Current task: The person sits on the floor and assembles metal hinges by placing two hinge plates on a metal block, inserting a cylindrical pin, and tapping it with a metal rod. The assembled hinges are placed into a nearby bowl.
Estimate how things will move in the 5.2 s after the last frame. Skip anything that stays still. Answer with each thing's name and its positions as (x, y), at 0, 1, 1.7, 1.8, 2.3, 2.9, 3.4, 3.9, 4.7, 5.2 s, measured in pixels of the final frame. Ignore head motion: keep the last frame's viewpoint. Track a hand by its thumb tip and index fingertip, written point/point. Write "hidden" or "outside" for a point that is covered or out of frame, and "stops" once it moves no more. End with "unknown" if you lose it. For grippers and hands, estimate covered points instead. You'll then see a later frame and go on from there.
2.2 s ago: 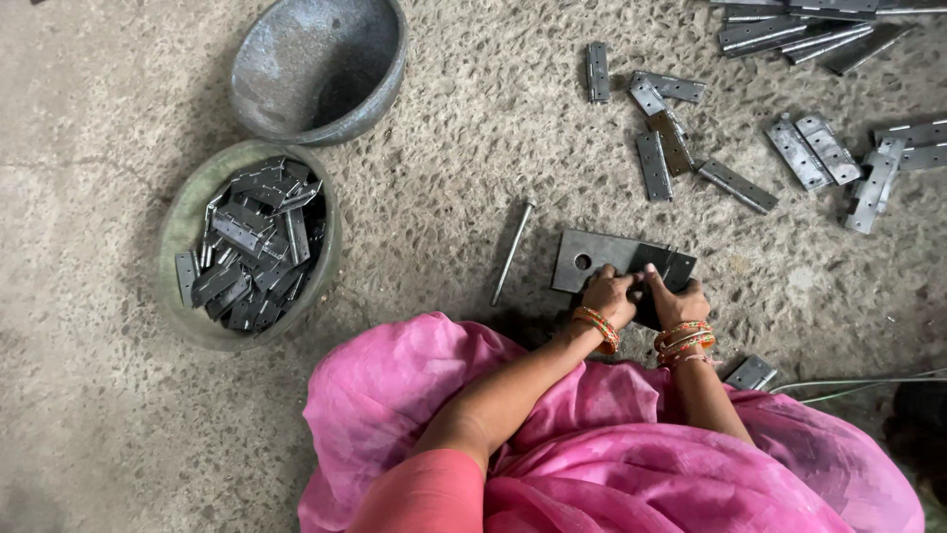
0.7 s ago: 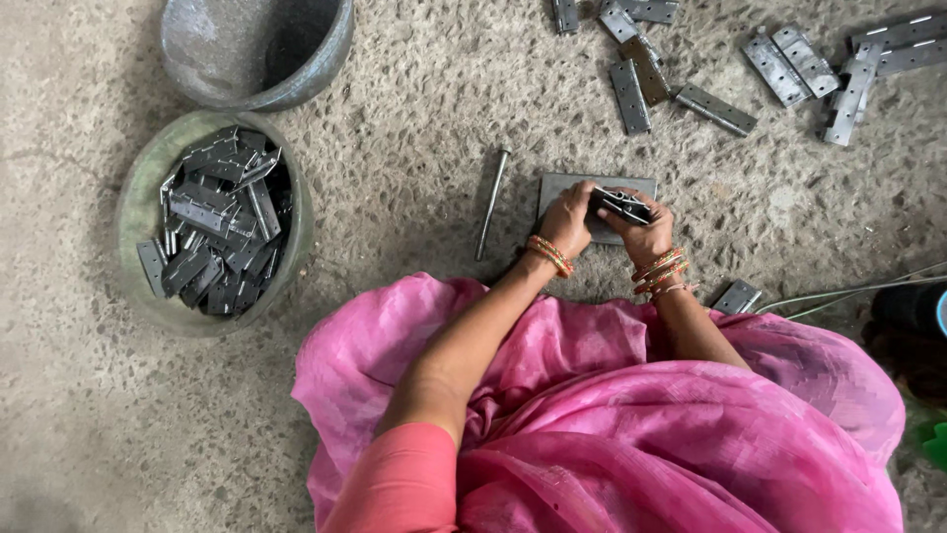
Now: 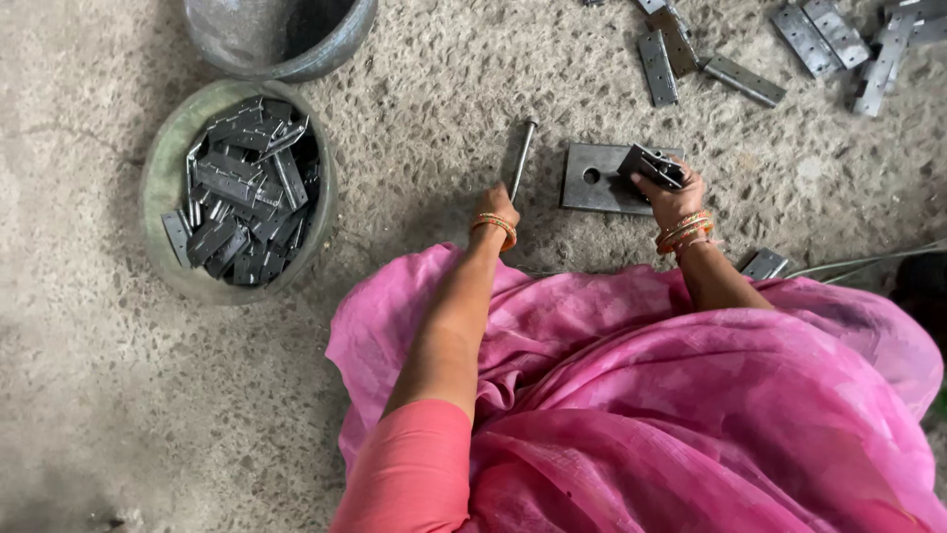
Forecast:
long metal bolt rod: (522, 160) (636, 164) (632, 159) (649, 133) (661, 156) (657, 138) (662, 129) (673, 147) (489, 173) (521, 159)
left hand: (507, 201)/(503, 190) (608, 193)/(596, 191) (606, 189)/(595, 187) (611, 183)/(603, 172) (626, 195)/(619, 186) (614, 193)/(606, 185) (615, 188)/(610, 174) (627, 198)/(622, 184) (510, 170)/(514, 179) (622, 172)/(585, 147)
right hand: (629, 174)/(641, 154) (626, 177)/(637, 157) (629, 174)/(641, 157) (629, 173)/(640, 157) (629, 174)/(637, 161) (632, 174)/(641, 158) (630, 174)/(639, 159) (631, 173)/(640, 158) (645, 152)/(662, 142) (673, 153)/(660, 153)

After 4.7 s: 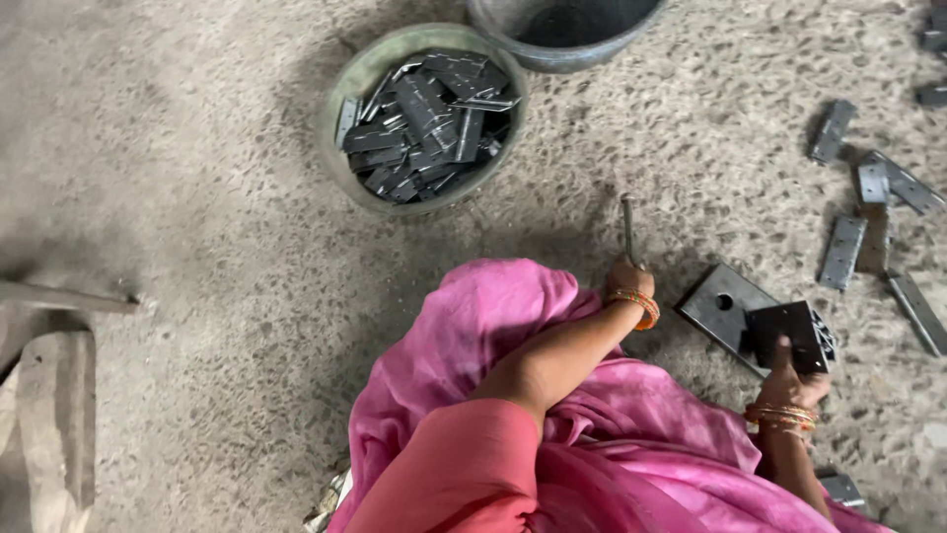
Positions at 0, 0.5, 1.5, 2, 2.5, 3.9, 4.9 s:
long metal bolt rod: (629, 244) (666, 260) stops
stack of dark steel hinges: (789, 336) (789, 347) (465, 133) (392, 172) stops
grey steel hinge: (919, 312) (919, 312) (919, 312) (919, 312) (919, 312) (902, 313) (726, 329)
left hand: (645, 253)/(641, 262) (753, 324)/(726, 279) (480, 157)/(490, 159) (749, 346)/(750, 334) outside (722, 323)/(717, 333) (706, 343)/(694, 338)
right hand: (787, 322)/(807, 323) (808, 338)/(794, 330) (762, 290)/(761, 263) unknown

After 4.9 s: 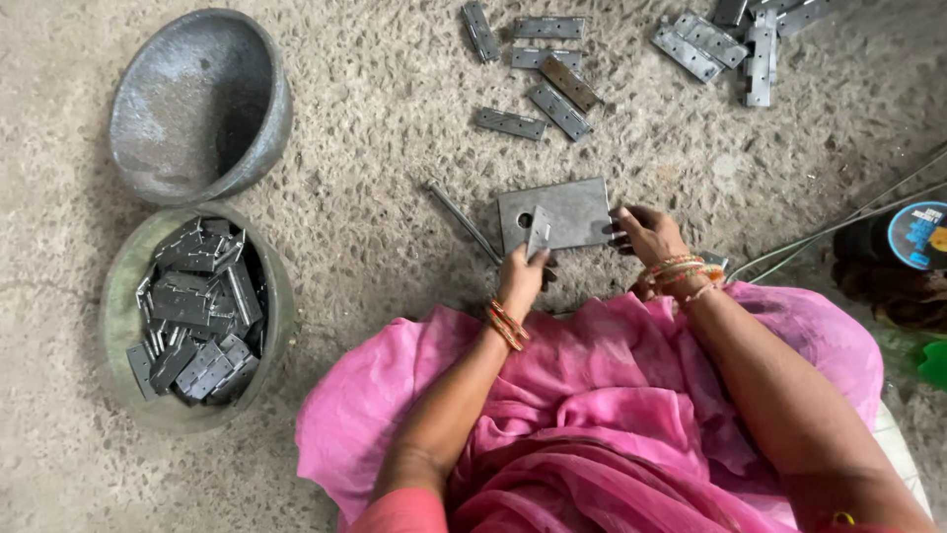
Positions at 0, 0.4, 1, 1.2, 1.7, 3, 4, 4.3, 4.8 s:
grey steel hinge: (539, 232) (522, 149) (598, 206) (601, 190) (592, 194) (633, 163) stops
grey steel hinge: (509, 123) (509, 123) (509, 123) (509, 123) (509, 123) (500, 136) (594, 206) stops
left hand: (549, 245)/(541, 249) (526, 186)/(506, 170) (582, 233)/(577, 227) (571, 225)/(580, 223) (562, 221)/(568, 224) (534, 131)/(534, 124) (581, 241)/(571, 227) (570, 224)/(573, 227) (563, 229)/(559, 230)
right hand: (621, 208)/(609, 213) (599, 191)/(598, 182) (578, 206)/(589, 224) (585, 194)/(578, 206) (594, 199)/(599, 215) (604, 203)/(603, 192) (585, 199)/(601, 195) (585, 197)/(588, 196) (590, 203)/(586, 203)

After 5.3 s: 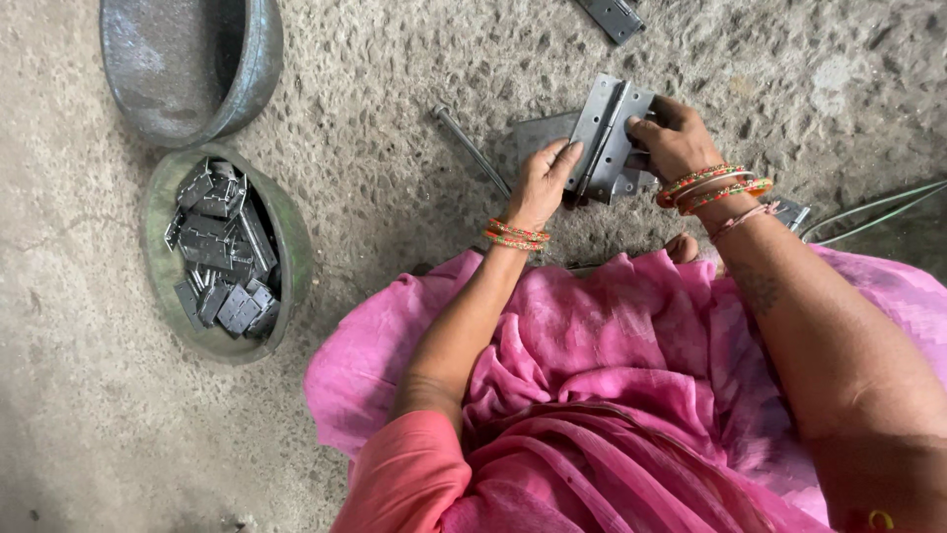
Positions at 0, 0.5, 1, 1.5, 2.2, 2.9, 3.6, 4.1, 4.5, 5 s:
grey steel hinge: (629, 182) hidden hidden hidden hidden hidden hidden hidden (663, 139) (659, 139)
grey steel hinge: (608, 138) (623, 144) (623, 144) (623, 144) (623, 144) (623, 144) (623, 144) (623, 144) (650, 152) (648, 155)
grey steel hinge: (613, 16) (613, 16) (613, 16) (557, 31) (483, 52) (595, 139) (578, 137) (607, 153) (651, 152) (648, 155)
left hand: (580, 143)/(583, 157) (587, 142)/(587, 125) unknown
right hand: (632, 119)/(629, 114) (637, 139)/(650, 111) (631, 136)/(641, 104) (640, 131)/(646, 95) (651, 125)/(655, 92) (620, 124)/(631, 118) (644, 118)/(643, 88) (655, 126)/(663, 118) (639, 122)/(679, 140) (637, 129)/(660, 136)

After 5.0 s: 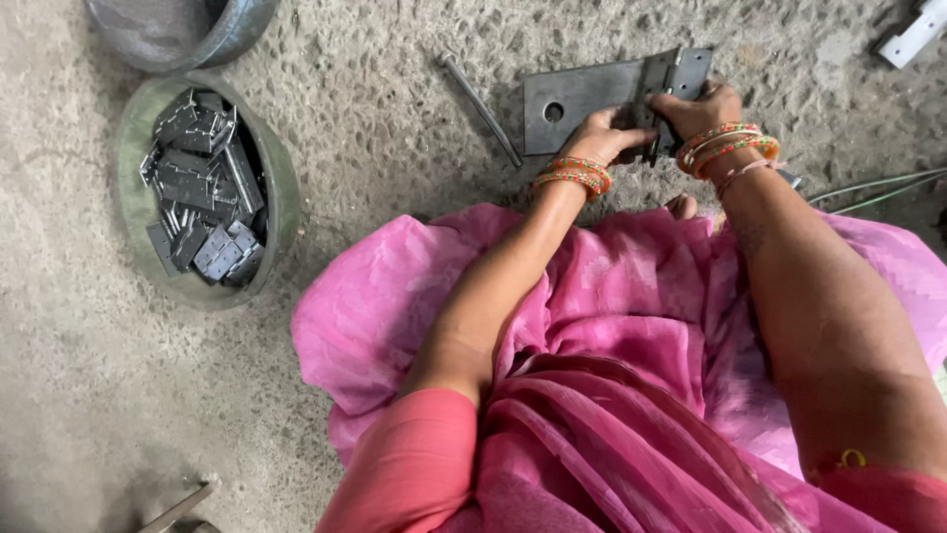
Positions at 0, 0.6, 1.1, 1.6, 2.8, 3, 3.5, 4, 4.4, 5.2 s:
long metal bolt rod: (481, 110) (481, 110) (481, 110) (460, 121) (486, 23) (608, 94) (583, 35) (619, 69) (538, 72) (485, 103)
grey steel hinge: (666, 101) (629, 109) (630, 101) (628, 101) (623, 99) (623, 105) (624, 99) (629, 100) stops
grey steel hinge: (666, 98) (626, 107) (620, 105) (626, 101) (621, 99) (622, 105) (622, 100) stops
grey steel hinge: (666, 98) (629, 109) (630, 100) (628, 101) (623, 99) (623, 105) (624, 99) (629, 100) (629, 96) (629, 86)
left hand: (662, 127)/(649, 102) (606, 128)/(604, 90) (490, 114)/(479, 108) (478, 108)/(475, 122) (513, 117)/(498, 76) (573, 137)/(568, 105) (550, 126)/(540, 94) (576, 149)/(570, 113) (528, 122)/(520, 109) (630, 143)/(633, 123)
right hand: (646, 88)/(666, 99) (599, 132)/(607, 86) (596, 116)/(598, 86) (595, 121)/(597, 86) (596, 117)/(602, 87) (599, 121)/(603, 97) (597, 116)/(603, 91) (600, 115)/(607, 87) (603, 112)/(609, 83) (651, 54)/(650, 36)

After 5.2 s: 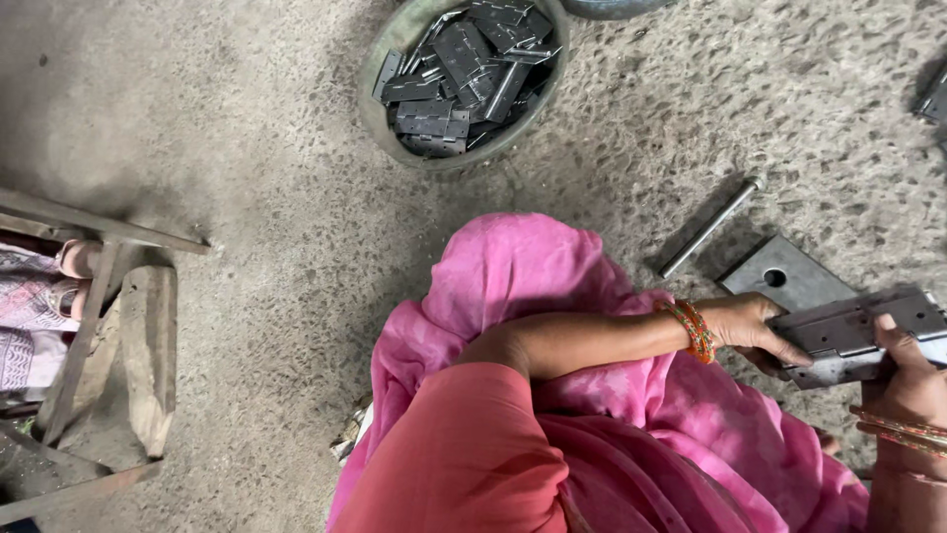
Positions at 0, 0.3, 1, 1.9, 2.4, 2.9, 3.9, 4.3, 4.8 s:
grey steel hinge: (861, 343) (801, 275) (429, 110) (429, 110) (429, 110) (429, 110) (429, 110) (429, 110) hidden
grey steel hinge: (861, 341) (801, 275) (429, 110) (429, 110) (429, 110) (429, 110) (429, 110) (429, 110) hidden
grey steel hinge: (858, 333) (801, 275) (466, 85) stops
left hand: (811, 367)/(815, 353) (752, 300)/(753, 296) (627, 125)/(632, 124) outside (883, 223)/(909, 211) (886, 206)/(886, 201) (834, 329)/(819, 335) (846, 315)/(832, 336) outside
right hand: (881, 326)/(892, 313) (892, 320)/(861, 292) (830, 334)/(832, 321) outside outside (921, 359)/(935, 349) (857, 342)/(845, 341) outside outside

